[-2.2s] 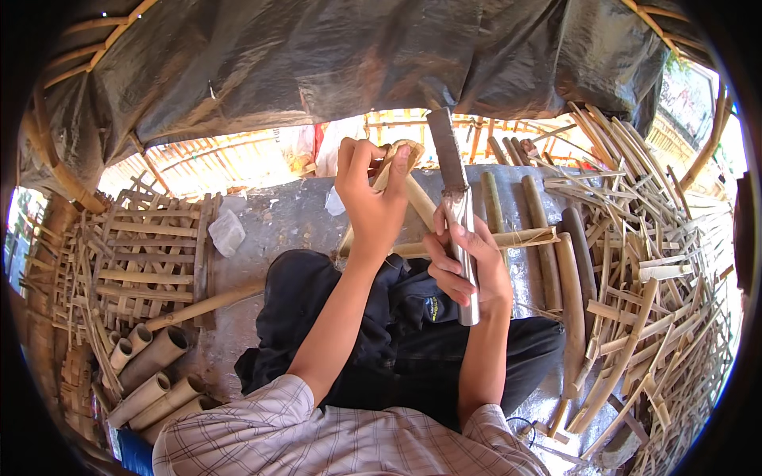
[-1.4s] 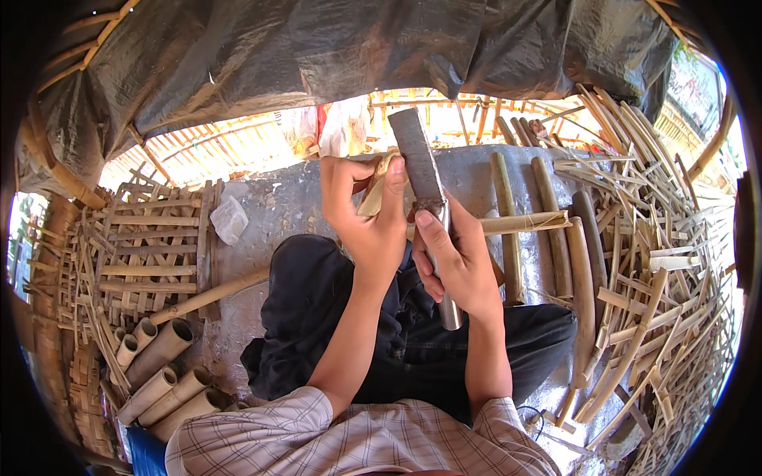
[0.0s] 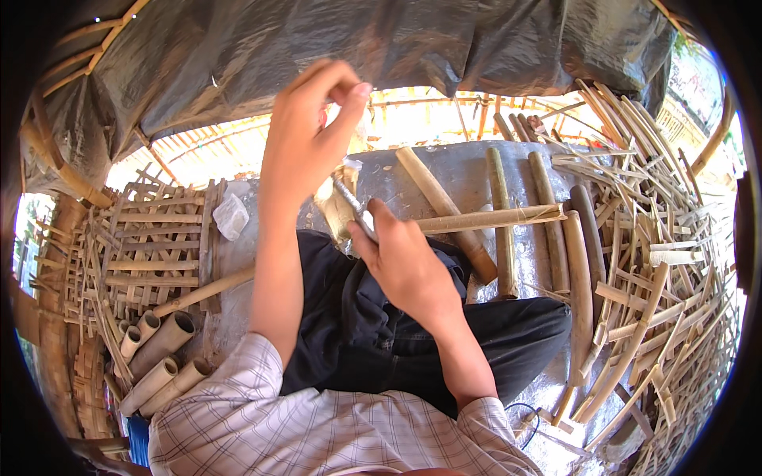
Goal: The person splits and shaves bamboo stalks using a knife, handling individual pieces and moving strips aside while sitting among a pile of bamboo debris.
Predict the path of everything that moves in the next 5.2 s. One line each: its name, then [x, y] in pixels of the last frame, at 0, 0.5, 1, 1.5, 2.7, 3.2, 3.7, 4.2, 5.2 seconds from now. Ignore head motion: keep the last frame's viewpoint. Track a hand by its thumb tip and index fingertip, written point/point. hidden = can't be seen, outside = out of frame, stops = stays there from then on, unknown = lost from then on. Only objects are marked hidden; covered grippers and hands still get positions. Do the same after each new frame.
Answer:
metal-handled knife: [355, 207] [360, 223] [315, 193] [316, 195] [316, 217] [322, 174] [319, 206] [323, 214] [358, 201]
pale bamboo piece split lengthwise: [338, 202] [335, 199] [292, 164] [289, 158] [283, 167] [295, 158] [272, 174] [264, 171] [358, 111]
left hand: [367, 91]/[354, 100] [373, 145]/[370, 166] [336, 121]/[329, 140] [337, 145]/[330, 158] [338, 163]/[334, 170] [330, 150]/[329, 160] [318, 170]/[318, 178] [322, 177]/[322, 186] [262, 155]/[277, 126]
right hand: [357, 227]/[378, 221] [365, 240]/[382, 232] [330, 210]/[339, 207] [329, 216]/[332, 208] [327, 245]/[339, 235] [345, 194]/[349, 190] [338, 215]/[340, 209] [344, 225]/[344, 217] [358, 226]/[374, 223]

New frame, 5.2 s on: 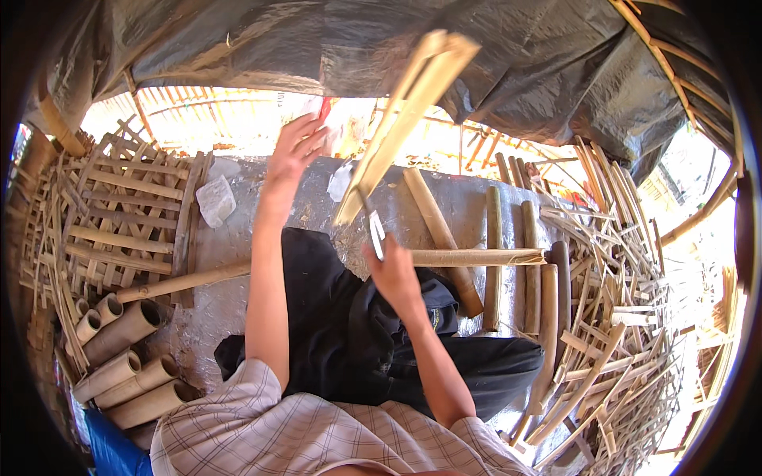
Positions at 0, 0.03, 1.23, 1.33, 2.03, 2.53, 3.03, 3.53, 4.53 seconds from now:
metal-handled knife: [373, 221] [380, 214] [364, 240] [366, 232] [355, 241] [354, 240] [348, 236] [337, 222] [341, 224]
pale bamboo piece split lengthwise: [395, 129] [408, 119] [392, 194] [395, 179] [349, 176] [357, 164] [351, 161] [295, 139] [331, 131]
left hand: [300, 158]/[313, 123] [280, 160]/[296, 132] [271, 167]/[280, 155] [273, 145]/[288, 128] [401, 143]/[400, 129] [413, 122]/[395, 116] [406, 106]/[381, 109] unknown
right hand: [369, 248]/[383, 246] [375, 239]/[389, 239] [362, 267]/[378, 258] [365, 260]/[378, 257] [359, 264]/[371, 258] [352, 259]/[364, 253] [348, 254]/[358, 252] [348, 250]/[359, 246] [344, 238]/[352, 239]

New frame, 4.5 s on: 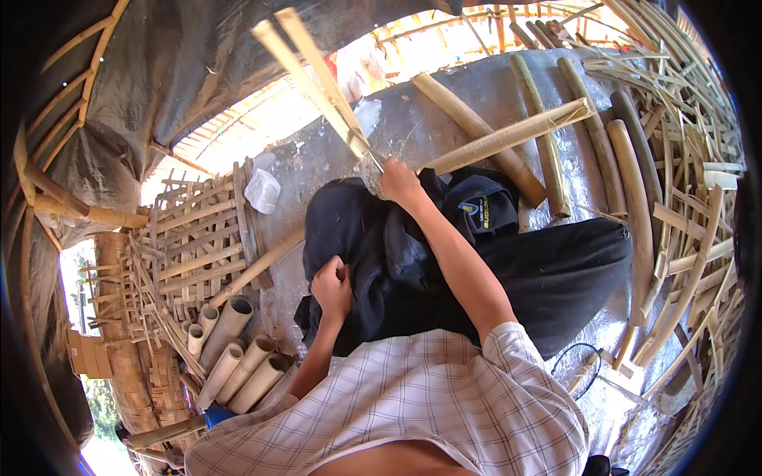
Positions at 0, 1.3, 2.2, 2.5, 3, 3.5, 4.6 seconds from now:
metal-handled knife: [374, 158] [380, 183] [405, 170] [418, 177] [412, 175] [420, 173] [430, 171]
pale bamboo piece split lengthwise: [319, 86] [350, 150] [360, 115] [377, 105] [365, 79] [366, 86] [376, 94]
left hand: [346, 264]/[337, 273] [411, 196]/[407, 182] [411, 206]/[410, 206] [414, 209]/[412, 205] [414, 213]/[410, 211] [418, 213]/[415, 212] [420, 212]/[417, 211]
right hand: [382, 170]/[392, 168] [360, 185]/[362, 169] [517, 118]/[531, 100] [449, 162]/[470, 126] [439, 150]/[443, 129] [454, 145]/[453, 134] [470, 145]/[465, 136]

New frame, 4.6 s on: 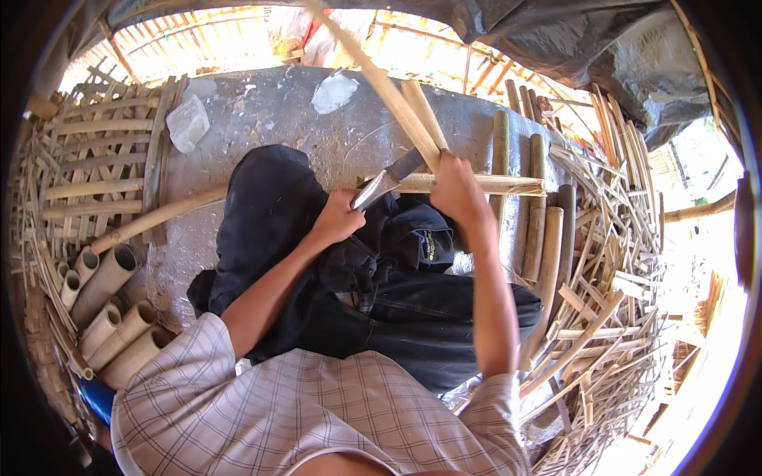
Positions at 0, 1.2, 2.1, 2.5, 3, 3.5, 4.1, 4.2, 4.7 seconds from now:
metal-handled knife: [386, 181] [367, 176] [377, 183] [374, 180] [376, 168] [350, 100] [344, 131] [346, 145] [355, 103]
pale bamboo piece split lengthwise: [379, 81] [359, 80] [360, 107] [350, 103] [342, 89] [330, 23] [350, 81] [351, 111] [368, 45]
thick round bamboo baton: [438, 145] [438, 145] [438, 145] [438, 145] [438, 145] [438, 145] [438, 154] [432, 149] [464, 184]
left hand: [359, 217]/[355, 214] [353, 213]/[348, 212] [355, 216]/[351, 214] [354, 214]/[350, 212] [353, 205]/[350, 201] [323, 137]/[330, 122] [322, 156]/[323, 136] [324, 165]/[324, 142] [330, 135]/[329, 118]
right hand: [444, 179]/[443, 168] [420, 176]/[425, 162] [442, 188]/[438, 174] [433, 190]/[431, 179] [429, 177]/[426, 163] [457, 199]/[467, 182] [461, 213]/[467, 206] [460, 214]/[465, 206] [488, 240]/[479, 238]

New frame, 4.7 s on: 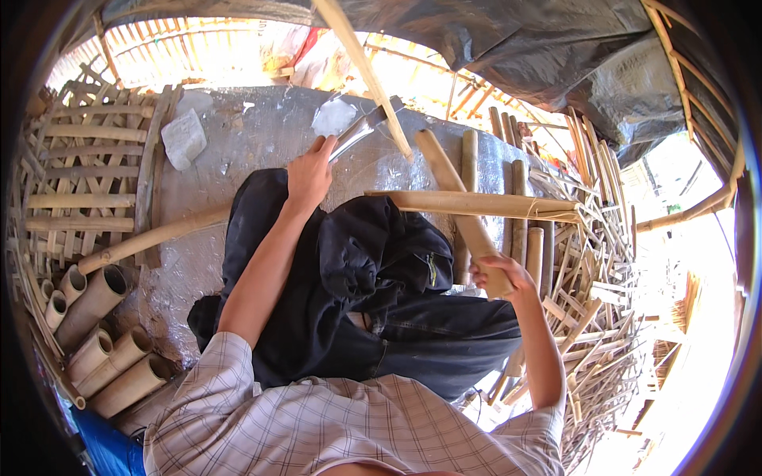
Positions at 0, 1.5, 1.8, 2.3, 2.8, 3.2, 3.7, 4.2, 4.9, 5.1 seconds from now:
metal-handled knife: [357, 131] [380, 177] [380, 179] [365, 198] [371, 184] [356, 170] [368, 179] [373, 179] [383, 178] [386, 178]
pale bamboo piece split lengthwise: [367, 71] [428, 121] [446, 98] [466, 145] [462, 163] [457, 160] [457, 160] [468, 158] [453, 137] [440, 99]
thick round bamboo baton: [462, 212] [497, 189] [448, 168] [406, 201] [418, 202] [445, 197] [433, 207] [457, 198] [485, 213] [488, 207]
left hand: [331, 161]/[331, 145] [330, 189]/[321, 189] [333, 184]/[324, 181] [329, 201]/[320, 192] [326, 195]/[319, 194] [320, 188]/[311, 186] [322, 197]/[316, 177] [412, 158]/[406, 138] [407, 150]/[394, 157] [398, 141]/[389, 151]
right hand: [482, 261]/[472, 260] [472, 335]/[488, 310] [468, 302]/[484, 267] [433, 279]/[445, 257] [429, 277]/[439, 260] [435, 268]/[442, 256] [424, 267]/[431, 262] [439, 256]/[442, 247] [462, 245]/[473, 250] [465, 253]/[485, 250]

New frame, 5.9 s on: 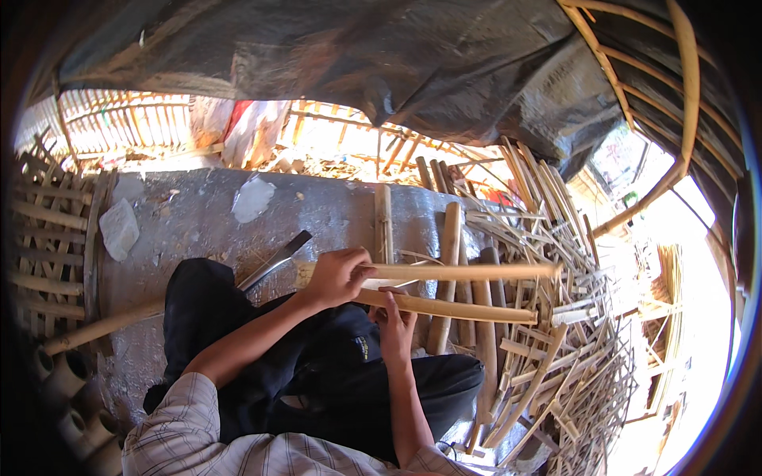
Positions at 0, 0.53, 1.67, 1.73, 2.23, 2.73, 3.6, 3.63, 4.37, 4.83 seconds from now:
pale bamboo piece split lengthwise: [441, 288] [348, 288] [374, 299] [373, 300] [544, 328] [524, 346] hidden hidden hidden hidden
half-round bamboo slat with cracked end: [387, 279] [387, 279] [387, 279] [387, 279] [387, 279] [387, 279] [387, 279] [387, 279] [374, 283] [428, 287]
left hand: [372, 269]/[364, 267] [257, 188]/[263, 197] [372, 290]/[369, 298] [370, 288]/[366, 297] [271, 227]/[280, 253] [215, 219]/[220, 229] [302, 276]/[301, 280] [306, 283]/[306, 287] [313, 293]/[312, 289] [329, 309]/[334, 287]
right hand: [388, 294]/[381, 290] [391, 297]/[383, 294] [374, 304]/[369, 298] [374, 305]/[367, 299] [565, 330]/[555, 308] [432, 269]/[434, 258] [388, 286]/[388, 283] [386, 287]/[387, 284] [401, 276]/[401, 283] [459, 267]/[453, 267]

